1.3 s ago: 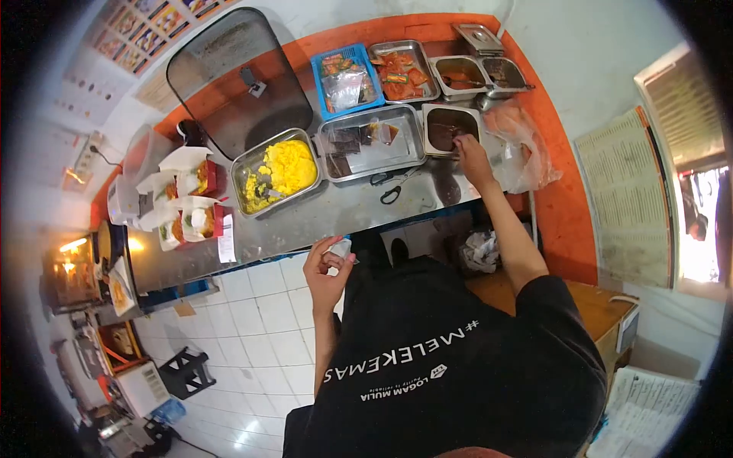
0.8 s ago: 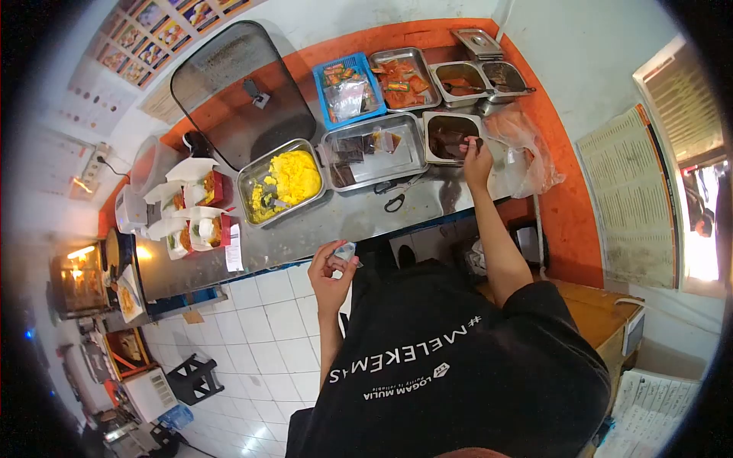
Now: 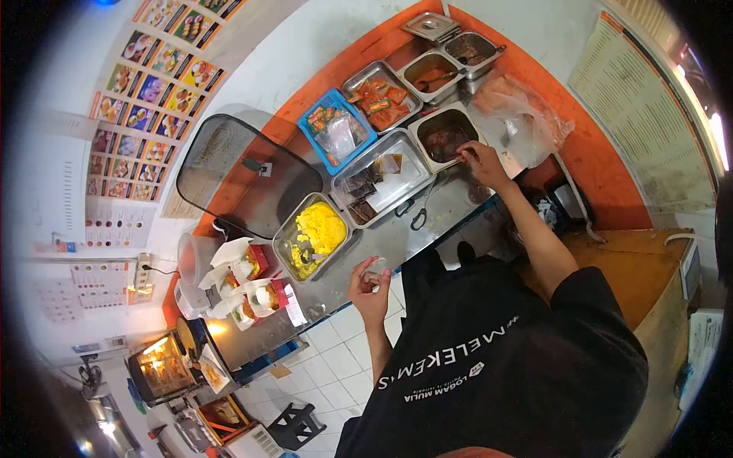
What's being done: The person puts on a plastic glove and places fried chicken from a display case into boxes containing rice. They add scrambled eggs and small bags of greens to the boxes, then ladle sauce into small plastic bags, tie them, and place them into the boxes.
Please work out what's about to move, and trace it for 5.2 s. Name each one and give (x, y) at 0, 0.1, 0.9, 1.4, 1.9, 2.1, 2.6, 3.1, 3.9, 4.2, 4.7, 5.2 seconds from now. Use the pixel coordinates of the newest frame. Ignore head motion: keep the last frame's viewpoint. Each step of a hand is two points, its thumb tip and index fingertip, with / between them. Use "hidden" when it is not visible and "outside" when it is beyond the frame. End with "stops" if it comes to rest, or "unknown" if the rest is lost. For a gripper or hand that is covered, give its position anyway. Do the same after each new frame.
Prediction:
metal sauce ladle: (451, 152) (455, 148) (472, 123) (471, 92) (471, 93) (471, 91) (472, 89) (470, 90) (491, 99) (472, 137) (406, 227) hidden
small clear plastic sauce bag: (374, 270) (376, 267) (389, 161) (429, 118) (430, 116) (433, 114) (437, 111) (441, 103) (444, 106) (408, 124) (330, 297) (295, 382)
left hand: (387, 271)/(370, 258) (388, 268)/(372, 254) (402, 164)/(384, 141) (441, 123)/(422, 99) (446, 117)/(425, 89) (447, 117)/(424, 88) (453, 115)/(427, 83) (454, 110)/(429, 78) (451, 111)/(429, 82) (417, 133)/(389, 102) (321, 308)/(292, 294) (292, 389)/(287, 388)
right hand: (464, 151)/(462, 151) (469, 146)/(466, 146) (509, 130)/(507, 130) (519, 96)/(516, 96) (517, 91)/(515, 92) (518, 88)/(515, 87) (512, 84)/(510, 82) (507, 94)/(505, 92) (530, 107)/(527, 105) (495, 131)/(495, 120) (338, 284)/(333, 279) (295, 372)/(293, 369)

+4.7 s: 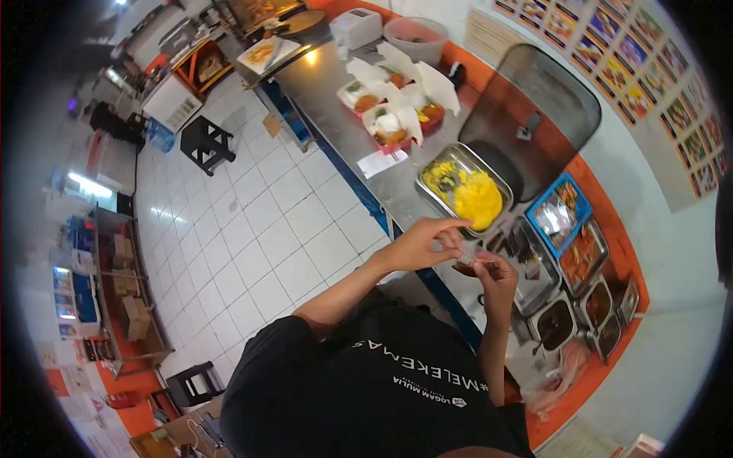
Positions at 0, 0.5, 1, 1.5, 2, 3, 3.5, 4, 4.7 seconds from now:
small clear plastic sauce bag: (466, 261) (330, 202) (258, 166) (284, 109) (303, 76) (351, 79) hidden hidden hidden
red pen: hidden hidden hidden hidden hidden hidden (420, 154) (415, 155) (376, 165)
left hand: (458, 255)/(474, 222) (317, 197)/(318, 191) (255, 167)/(253, 156) (281, 108)/(282, 99) (304, 81)/(309, 73) (351, 75)/(356, 75) (351, 97)/(363, 91) (352, 159)/(367, 157) (346, 161)/(362, 161)
right hand: (476, 265)/(477, 256) (346, 202)/(348, 199) (262, 164)/(266, 161) (281, 106)/(287, 104) (303, 80)/(307, 78) (420, 162)/(425, 162) (417, 147)/(426, 143) (413, 155)/(424, 154) (374, 157)/(376, 156)

